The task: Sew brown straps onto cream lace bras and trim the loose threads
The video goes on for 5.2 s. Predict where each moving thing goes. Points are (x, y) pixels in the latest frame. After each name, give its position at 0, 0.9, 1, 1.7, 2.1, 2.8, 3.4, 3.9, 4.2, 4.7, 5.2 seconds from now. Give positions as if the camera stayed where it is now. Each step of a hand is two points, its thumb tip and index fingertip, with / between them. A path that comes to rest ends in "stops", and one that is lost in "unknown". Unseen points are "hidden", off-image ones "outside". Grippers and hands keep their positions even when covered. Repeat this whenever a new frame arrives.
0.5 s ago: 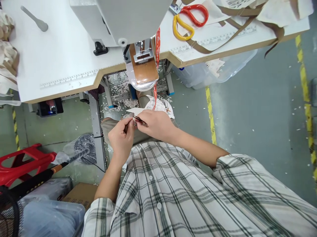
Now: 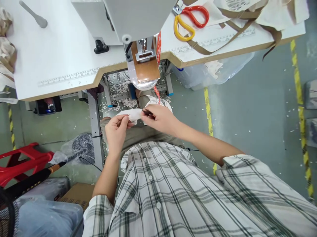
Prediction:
cream lace bra with brown straps: (151, 105) (155, 104) (155, 107) (156, 108) (151, 112) (151, 110) (154, 105) (150, 107) (151, 108) (153, 107) (155, 108)
black thread snips on red ribbon: (148, 114) (149, 112) (145, 121) (142, 120) (156, 109) (189, 93) (137, 120) (144, 120) (143, 123) stops
left hand: (127, 116)/(128, 116) (131, 117)/(131, 116) (132, 118)/(131, 115) (133, 120)/(133, 118) (137, 122)/(137, 122) (127, 120)/(126, 119) (132, 120)/(131, 118) (130, 120)/(127, 117) (130, 121)/(127, 118) (131, 121)/(128, 118) (132, 122)/(131, 119)
right hand: (144, 116)/(146, 117) (143, 113)/(146, 117) (140, 120)/(143, 126) (138, 121)/(142, 127) (153, 102)/(151, 110) (182, 96)/(185, 93) (139, 120)/(140, 121) (140, 122)/(142, 125) (137, 123)/(139, 129) stops

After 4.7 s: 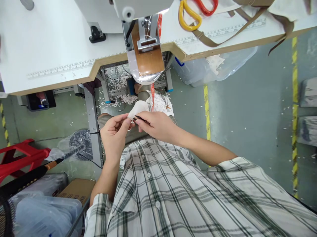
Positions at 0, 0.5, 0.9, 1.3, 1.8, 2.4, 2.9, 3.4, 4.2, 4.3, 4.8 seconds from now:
cream lace bra with brown straps: (154, 104) (155, 105) (155, 106) (151, 104) (155, 103) (147, 108) (147, 107) (149, 107) (151, 105) (152, 105) (148, 121)
black thread snips on red ribbon: (142, 120) (142, 120) (143, 123) (153, 116) (143, 119) (150, 126) (149, 125) (149, 123) (138, 127) (136, 127) (151, 109)
left hand: (130, 119)/(127, 115) (132, 119)/(129, 117) (134, 122)/(132, 119) (132, 123)/(130, 121) (133, 127)/(132, 123) (136, 129)/(137, 127) (129, 129)/(129, 125) (131, 129)/(131, 125) (134, 129)/(138, 127) (134, 129)/(139, 128) (136, 128)/(136, 130)
right hand: (137, 121)/(139, 128) (137, 122)/(140, 128) (139, 118)/(140, 127) (148, 109)/(147, 119) (137, 123)/(137, 123) (144, 122)/(142, 126) (146, 125)/(142, 120) (140, 127)/(139, 125) (142, 123)/(144, 126) (142, 124)/(144, 125) (145, 116)/(146, 117)

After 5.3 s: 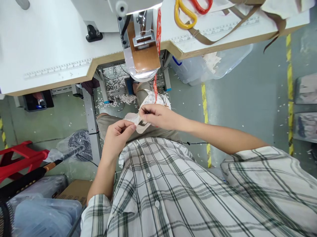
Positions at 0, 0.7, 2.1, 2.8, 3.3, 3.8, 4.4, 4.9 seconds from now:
cream lace bra with brown straps: (151, 101) (153, 99) (170, 93) (149, 85) (150, 78) (148, 76) (148, 74) (150, 73)
left hand: (135, 125)/(135, 128) (132, 118)/(136, 123) unknown
right hand: (141, 117)/(144, 120) (138, 129)/(137, 111) (182, 80)/(162, 92) (153, 49)/(153, 62) (152, 31)/(152, 41) (144, 9)/(142, 19) (142, 5)/(145, 16) (141, 9)/(143, 19)

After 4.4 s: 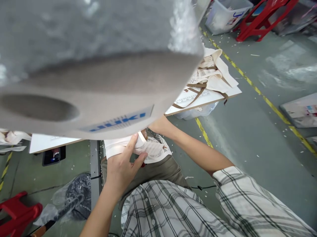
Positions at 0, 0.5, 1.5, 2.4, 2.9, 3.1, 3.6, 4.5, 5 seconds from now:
cream lace bra with brown straps: (144, 146) (145, 145) (144, 148) (140, 146) (154, 155) (154, 153) (163, 160) (156, 166) (155, 164)
left hand: (143, 152)/(135, 135) (142, 151)/(134, 135) (141, 149)/(133, 136) (145, 157)/(129, 140) (170, 177)/(152, 157) (169, 178)/(154, 154) (156, 181)/(163, 175) (146, 188)/(149, 197) (147, 192)/(151, 204)
right hand: (136, 115)/(138, 117) (136, 115)/(138, 117) (146, 137)/(146, 131) (146, 152)/(147, 142) (151, 148)/(146, 146) (153, 143)/(149, 142) (164, 176)/(160, 178) (162, 186)/(161, 189) (158, 190)/(154, 189)

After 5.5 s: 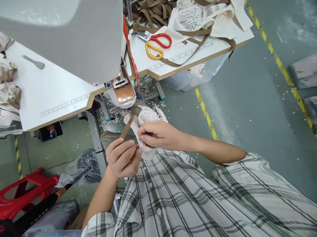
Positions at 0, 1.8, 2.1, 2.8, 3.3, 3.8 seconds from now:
cream lace bra with brown straps: (147, 122) (154, 128) (163, 107) (147, 113) (154, 120) (154, 120)
left hand: (137, 147)/(139, 156) (136, 128)/(133, 119) (137, 123)/(138, 116) (138, 128)/(139, 122) unknown
right hand: (141, 137)/(141, 142) (171, 128)/(165, 131) (224, 77)/(216, 86) (153, 110)/(149, 104) outside unknown

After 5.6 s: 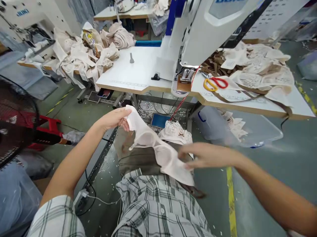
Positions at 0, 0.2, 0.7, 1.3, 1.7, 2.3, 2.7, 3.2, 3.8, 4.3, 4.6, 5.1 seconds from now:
cream lace bra with brown straps: (156, 146) (163, 143) (169, 139) (171, 137) (171, 135) (173, 135) (172, 136) (173, 137) (181, 137) (170, 132) (172, 130) (170, 129)
scissors with red and yellow handles: (212, 82) (212, 82) (212, 82) (212, 82) (212, 82) (212, 82) (212, 82) (212, 82) (211, 78) (191, 118) (176, 147) (172, 144)
left hand: (133, 110)/(132, 120) (147, 117)/(145, 125) (156, 131)/(156, 132) (159, 131)/(158, 134) (158, 132)/(158, 134) (160, 131)/(159, 134) (160, 131)/(161, 133) (155, 129)/(152, 132) (163, 126)/(158, 130) (157, 127)/(156, 130) (160, 127)/(159, 129) (161, 131)/(160, 130)

